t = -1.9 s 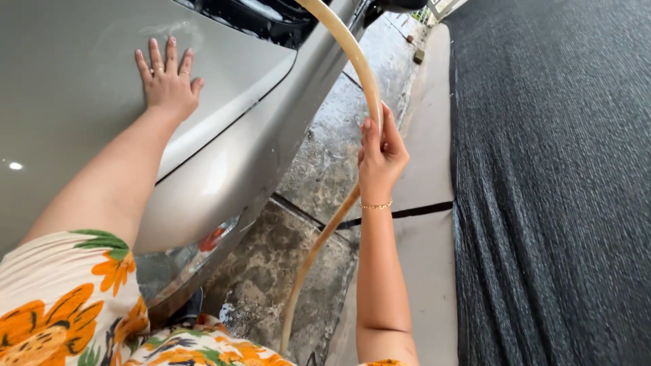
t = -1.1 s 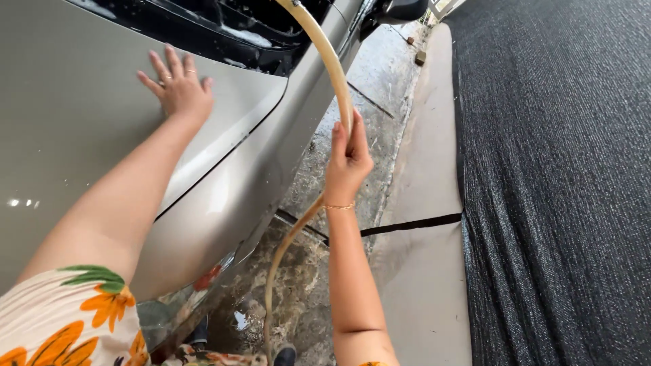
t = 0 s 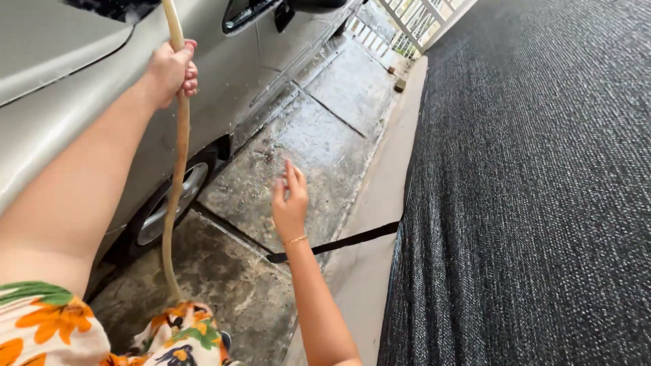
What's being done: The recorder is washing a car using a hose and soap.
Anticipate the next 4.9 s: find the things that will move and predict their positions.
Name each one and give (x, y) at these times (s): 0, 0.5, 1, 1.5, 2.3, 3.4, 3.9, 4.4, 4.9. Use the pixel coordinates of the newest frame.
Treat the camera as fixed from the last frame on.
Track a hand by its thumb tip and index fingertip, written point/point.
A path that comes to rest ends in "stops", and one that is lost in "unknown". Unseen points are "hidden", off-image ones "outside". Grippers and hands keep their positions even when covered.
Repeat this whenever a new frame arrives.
tan rubber water hose: (183, 132) (126, 130) outside outside outside outside outside (281, 26) (303, 36)
left hand: (191, 43)/(194, 46) (141, 20)/(151, 29) outside outside outside outside outside outside outside
right hand: (278, 180)/(287, 158) (280, 180)/(282, 161) (208, 61)/(204, 52) outside outside outside outside outside outside

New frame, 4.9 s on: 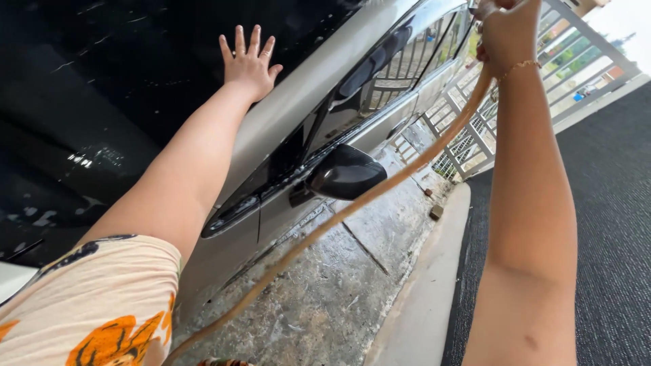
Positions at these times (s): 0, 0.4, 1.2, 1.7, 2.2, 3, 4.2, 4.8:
tan rubber water hose: (392, 183) (469, 182) (370, 186) (280, 178) (172, 168) (111, 147) (127, 118) (96, 176)
left hand: (278, 68)/(269, 36) (268, 82)/(266, 55) (198, 124)/(189, 97) (92, 162)/(65, 139) (5, 192)/outside outside outside outside
right hand: (483, 10)/(485, 11) (485, 68)/(485, 50) (349, 82)/(350, 54) (217, 81)/(210, 51) (48, 25)/(58, 23) outside outside outside

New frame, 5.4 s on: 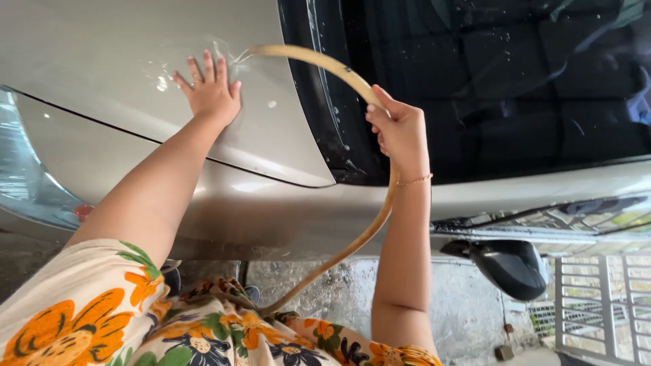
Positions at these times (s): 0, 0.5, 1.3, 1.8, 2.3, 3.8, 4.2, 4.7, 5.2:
tan rubber water hose: (391, 193) (427, 265) (350, 236) (377, 267) (389, 316) (478, 343) (504, 346) (524, 329) (521, 346)
left hand: (236, 83)/(220, 58) (327, 133)/(319, 103) (167, 106)/(139, 86) (280, 145)/(275, 115) (298, 159)/(297, 129) (411, 176)/(434, 160) (428, 166)/(451, 148) (438, 166)/(465, 157) (441, 191)/(454, 175)
right hand: (370, 109)/(373, 87) (427, 189)/(434, 173) (323, 167)/(326, 142) (360, 205)/(363, 183) (385, 249)/(393, 228) (511, 292)/(527, 281) (529, 295)/(541, 283) (571, 285)/(587, 277) (555, 298)/(566, 287)

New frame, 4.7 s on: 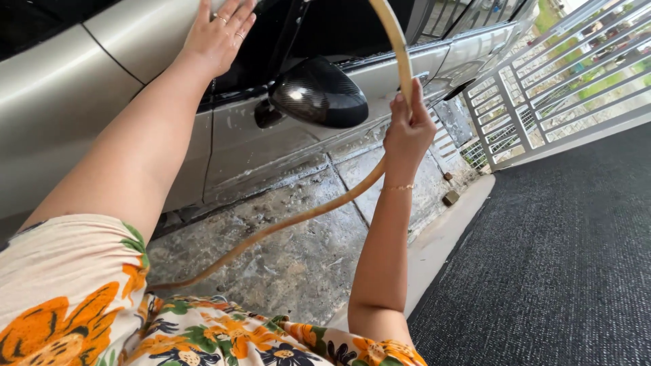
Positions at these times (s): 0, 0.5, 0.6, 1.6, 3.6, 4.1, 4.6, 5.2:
tan rubber water hose: (374, 175) (373, 194) (375, 216) (313, 257) (437, 196) (426, 124) (416, 74) (394, 53)
left hand: (232, 36)/(251, 7) (262, 70)/(266, 41) (270, 83)/(268, 57) (204, 133)/(213, 103) unknown
right hand: (397, 98)/(412, 80) (384, 122)/(395, 104) (377, 144)/(384, 126) (303, 191)/(312, 167) (492, 104)/(510, 87) (504, 11)/outside outside outside

